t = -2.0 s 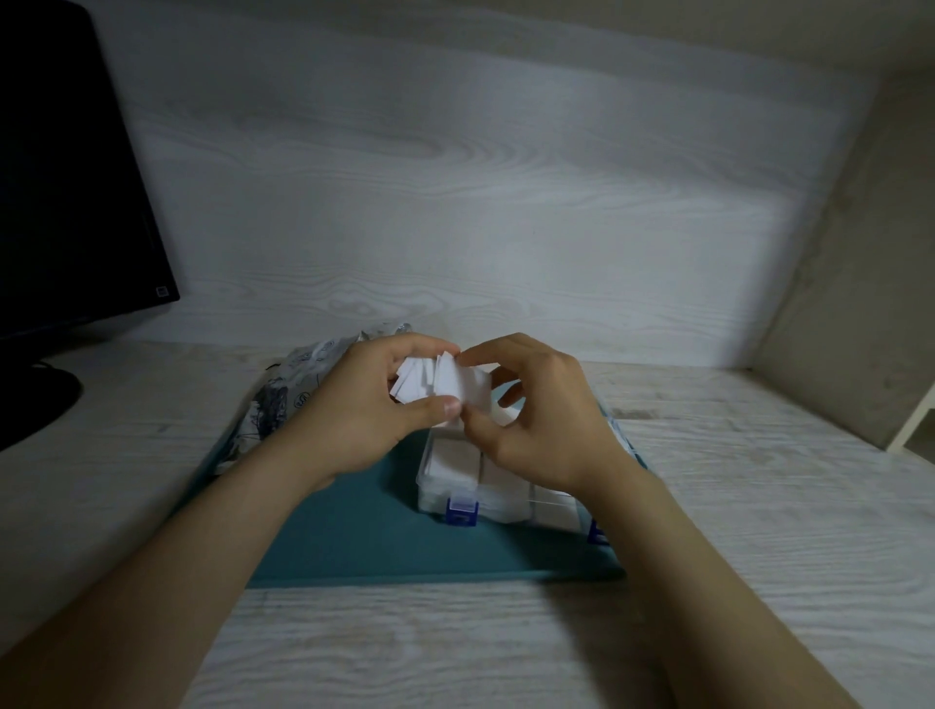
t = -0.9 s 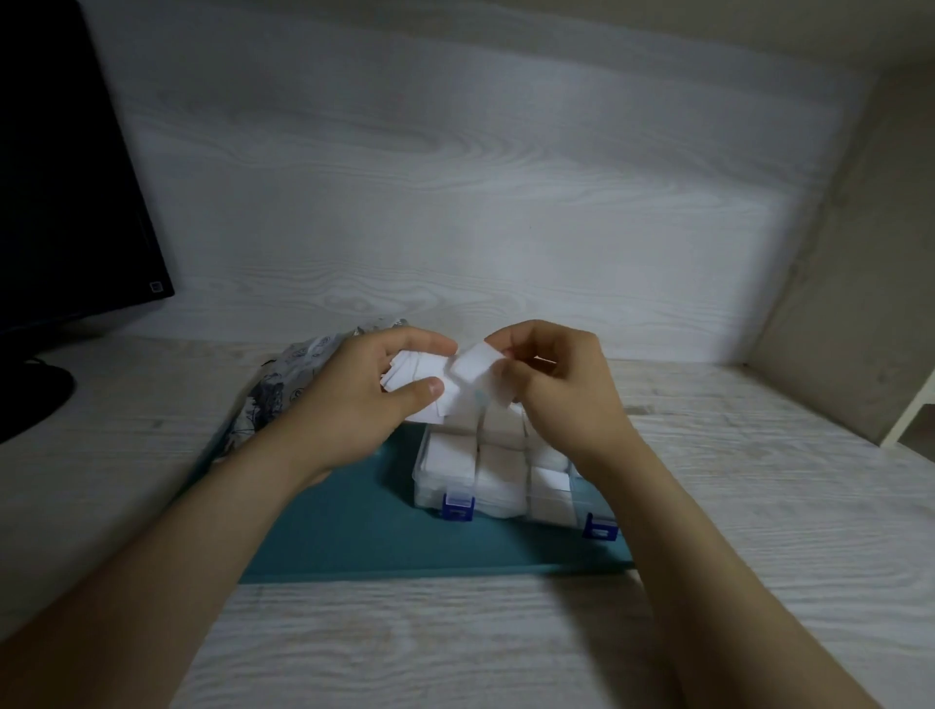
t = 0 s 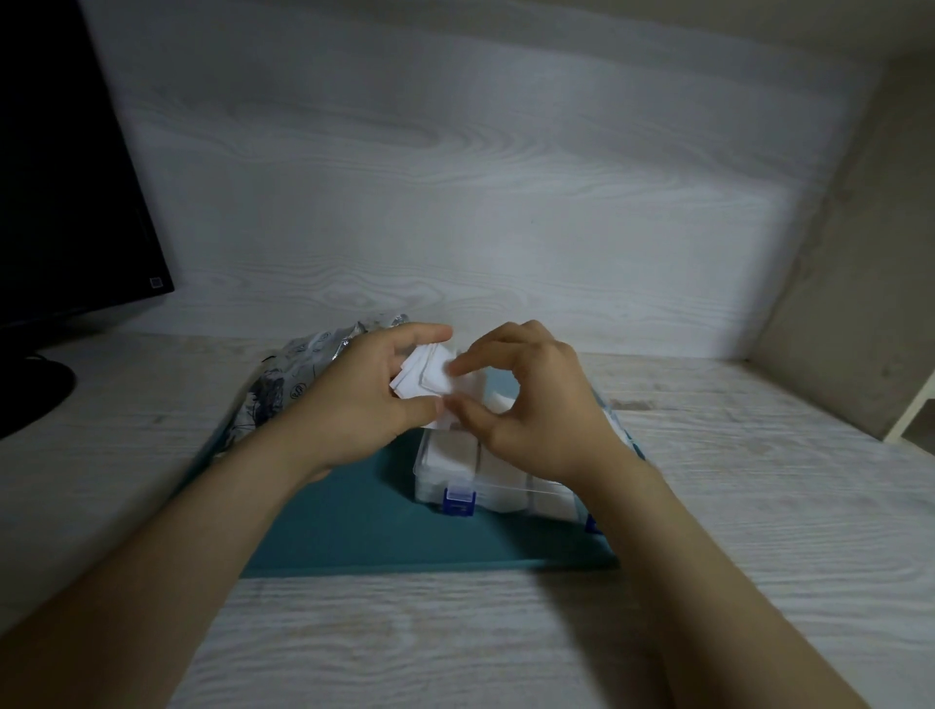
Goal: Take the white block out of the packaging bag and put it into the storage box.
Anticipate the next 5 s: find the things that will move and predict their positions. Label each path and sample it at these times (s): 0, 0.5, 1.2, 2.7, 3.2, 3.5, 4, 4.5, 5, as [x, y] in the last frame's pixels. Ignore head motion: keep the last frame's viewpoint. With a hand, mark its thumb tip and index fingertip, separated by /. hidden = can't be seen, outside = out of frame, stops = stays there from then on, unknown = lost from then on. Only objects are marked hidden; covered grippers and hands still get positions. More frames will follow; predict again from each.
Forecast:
stack of white square pads: [430, 376] [433, 373] [448, 367] [441, 366] [444, 359] [442, 368] [446, 370] [452, 364] [452, 351]
left hand: [438, 407]/[450, 330] [450, 388]/[457, 328] [434, 356]/[459, 325] [436, 351]/[455, 311] [416, 343]/[439, 338] [416, 348]/[447, 353] [424, 364]/[462, 351] [432, 354]/[464, 340] [421, 347]/[453, 327]
right hand: [452, 397]/[450, 367] [485, 355]/[471, 345] [478, 373]/[483, 369] [481, 352]/[457, 338] [501, 358]/[502, 359] [471, 371]/[475, 361] [472, 371]/[469, 362] [472, 365]/[489, 346] [481, 363]/[476, 364]

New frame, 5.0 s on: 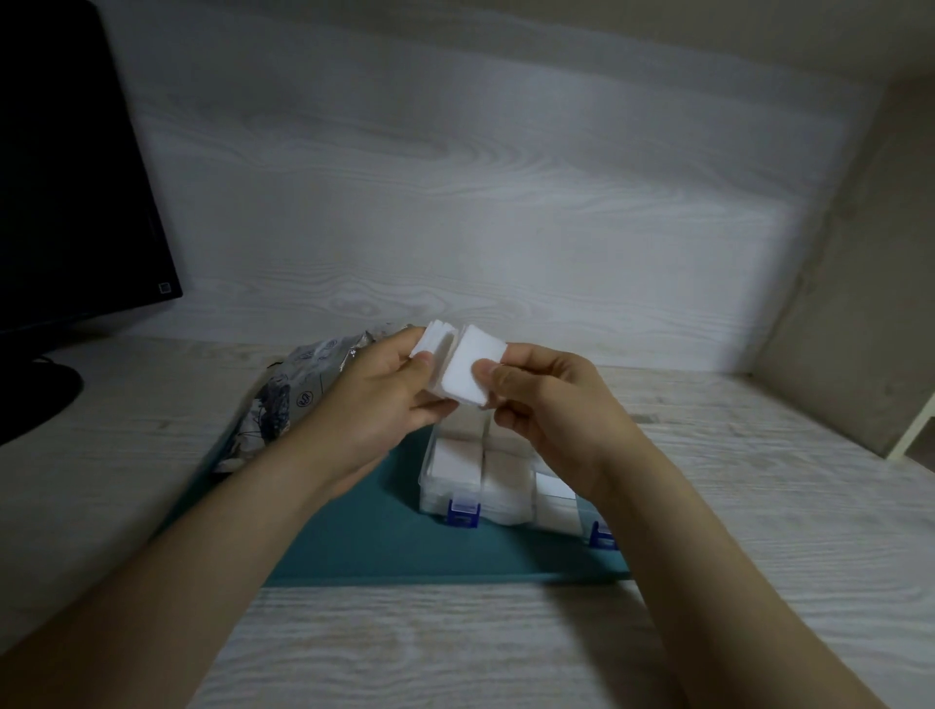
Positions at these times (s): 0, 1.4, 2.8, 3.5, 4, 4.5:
stack of white square pads: [459, 363] [470, 361] [475, 372] [461, 377] [451, 391] [485, 385]
left hand: [428, 358]/[460, 339] [431, 356]/[465, 350] [451, 358]/[456, 339] [436, 322]/[472, 364] [451, 341]/[510, 384] [489, 351]/[512, 372]
right hand: [487, 375]/[482, 377] [504, 361]/[486, 353] [462, 387]/[468, 363] [443, 418]/[460, 372] [429, 435]/[470, 413] [512, 362]/[505, 348]

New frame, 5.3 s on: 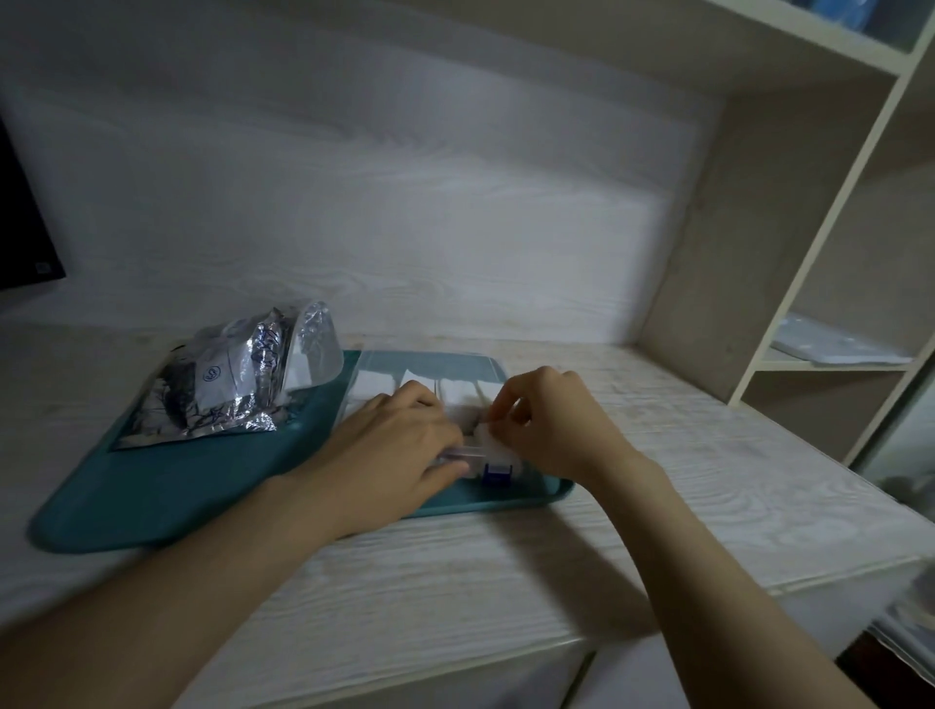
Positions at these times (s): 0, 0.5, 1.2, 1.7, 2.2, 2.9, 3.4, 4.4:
stack of white square pads: hidden hidden hidden hidden hidden [273, 339] [282, 342] [363, 304]
silver foil packaging bag: [234, 377] [234, 377] [234, 377] [224, 343] [215, 350] [211, 356] [212, 360] [190, 355]
left hand: [474, 462]/[454, 461] [476, 461]/[455, 461] [313, 348]/[245, 293] [246, 324]/[251, 362] [237, 329]/[241, 356] [239, 324]/[238, 322] [272, 336]/[254, 312] [321, 321]/[321, 295]
right hand: [496, 421]/[494, 421] [472, 426]/[509, 452] [361, 354]/[338, 343] [300, 353]/[298, 344] [279, 370]/[287, 373] [294, 339]/[298, 331] [299, 333]/[296, 325] [364, 325]/[367, 283]

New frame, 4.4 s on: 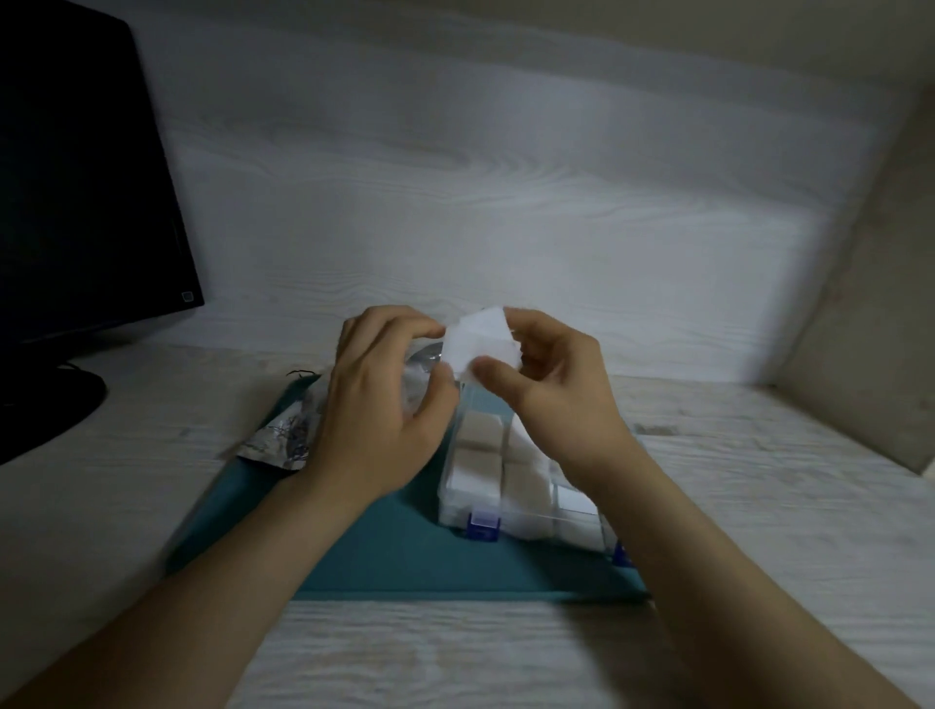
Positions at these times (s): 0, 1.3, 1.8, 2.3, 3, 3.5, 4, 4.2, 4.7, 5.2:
stack of white square pads: [479, 344] [448, 347] [444, 350] [479, 378] [482, 381] [483, 383] [478, 374] [478, 369] stops
left hand: [438, 363]/[436, 333] [445, 346]/[456, 337] [431, 342]/[440, 336] [465, 378]/[455, 361] [456, 362]/[489, 374] [465, 369]/[496, 370] [460, 359]/[492, 374] [468, 362]/[495, 377] [462, 365]/[486, 357] [460, 362]/[484, 374]
right hand: [480, 367]/[484, 320] [497, 369]/[488, 362] [501, 361]/[497, 371] [533, 363]/[530, 361] [484, 374]/[506, 335] [494, 364]/[512, 358] [473, 381]/[483, 371] [468, 375]/[483, 368] [487, 364]/[486, 364] [473, 360]/[475, 379]

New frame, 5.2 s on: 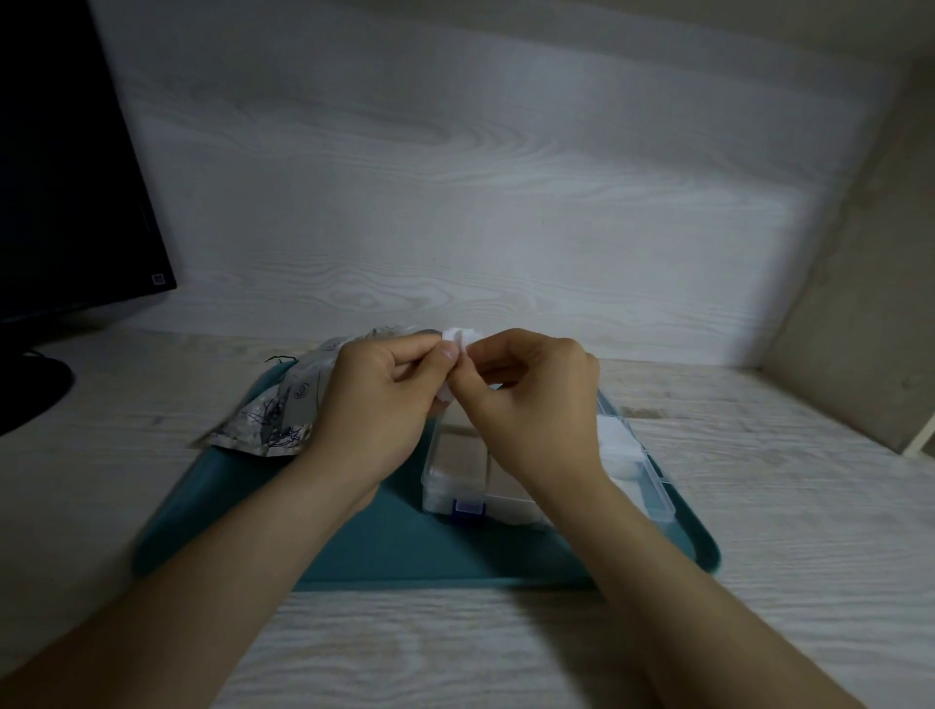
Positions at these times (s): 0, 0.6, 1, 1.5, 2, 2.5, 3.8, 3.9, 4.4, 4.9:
stack of white square pads: [457, 348] [464, 343] [468, 336] [462, 344] [468, 351] [463, 348] [465, 342] [460, 341] [451, 362] [573, 423]
left hand: [445, 345]/[470, 357] [447, 350]/[491, 326] [448, 345]/[470, 313] [433, 342]/[450, 353] [453, 351]/[477, 321] [435, 346]/[476, 319] [469, 357]/[471, 330] [469, 358]/[462, 336] [431, 359]/[453, 340] [492, 430]/[511, 436]
right hand: [458, 343]/[461, 362] [464, 341]/[465, 345] [478, 340]/[476, 338] [499, 342]/[499, 345] [479, 343]/[468, 348] [467, 334]/[470, 341] [495, 346]/[474, 347] [493, 341]/[470, 342] [472, 343]/[457, 333] [586, 391]/[569, 382]

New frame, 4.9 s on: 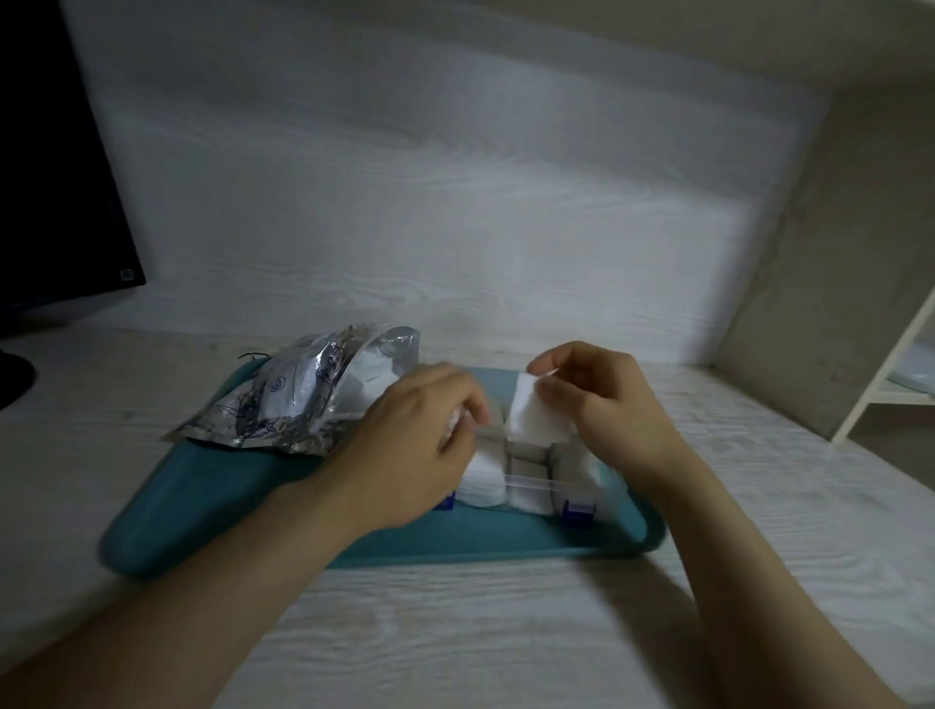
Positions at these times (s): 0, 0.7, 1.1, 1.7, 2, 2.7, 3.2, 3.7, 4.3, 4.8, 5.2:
stack of white square pads: [536, 411] [531, 468] hidden hidden hidden hidden hidden hidden hidden hidden hidden
stack of white square pads: hidden hidden hidden hidden hidden [367, 357] [427, 341] [426, 380] [409, 368] [412, 362] [413, 360]
silver foil packaging bag: [310, 390] [310, 390] [310, 390] [310, 390] [314, 375] [305, 375] [296, 371] stops
left hand: [461, 417]/[478, 423] [527, 504]/[526, 479] [505, 503]/[507, 489] [376, 378]/[320, 299] [328, 330]/[299, 303] [296, 341]/[314, 316] [371, 331]/[381, 291] [405, 331]/[461, 343] [403, 320]/[452, 333] [400, 317]/[448, 338] [405, 330]/[449, 337]
right hand: [548, 382]/[532, 373] [523, 454]/[524, 453] [536, 443]/[547, 470] [463, 401]/[436, 381] [352, 374]/[360, 362] [388, 347]/[381, 330] [454, 336]/[452, 297] [448, 366]/[455, 328] [388, 411]/[406, 348] [380, 409]/[411, 364] [403, 406]/[415, 367]

